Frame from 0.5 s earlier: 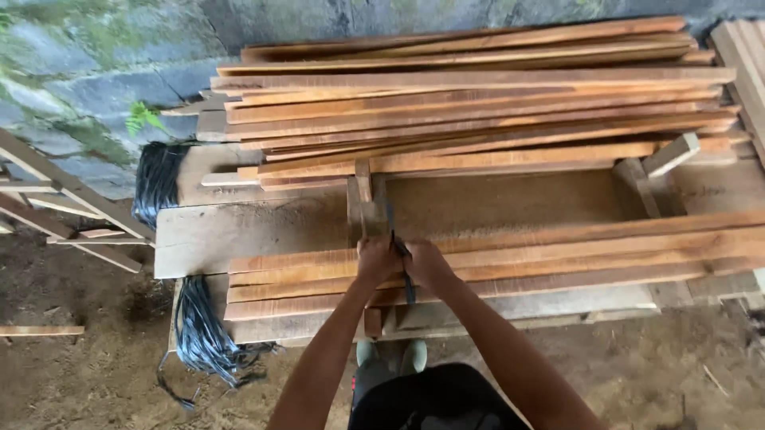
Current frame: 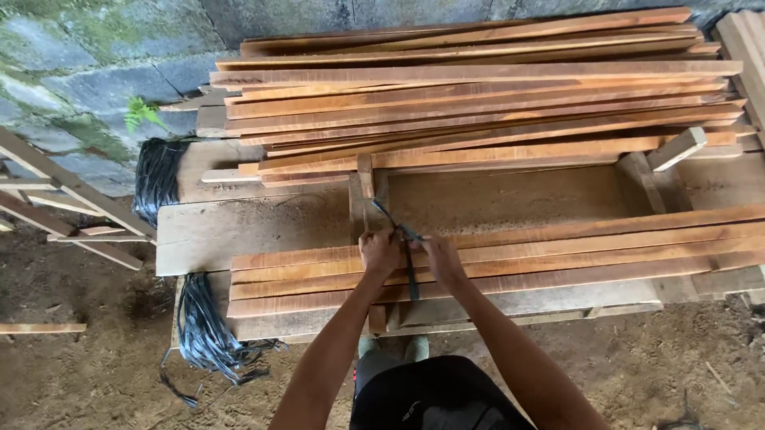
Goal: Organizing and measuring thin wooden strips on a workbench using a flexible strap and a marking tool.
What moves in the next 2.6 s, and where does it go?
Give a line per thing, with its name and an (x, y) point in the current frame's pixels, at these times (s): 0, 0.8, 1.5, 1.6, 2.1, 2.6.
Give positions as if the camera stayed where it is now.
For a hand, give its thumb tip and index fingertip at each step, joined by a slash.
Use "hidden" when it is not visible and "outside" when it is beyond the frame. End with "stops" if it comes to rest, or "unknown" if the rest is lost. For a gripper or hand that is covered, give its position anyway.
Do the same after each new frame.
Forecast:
right hand: (422, 244)/(418, 239) (403, 209)/(406, 208) (404, 231)/(405, 215) (402, 234)/(401, 217) (406, 237)/(409, 228) (406, 241)/(406, 236)

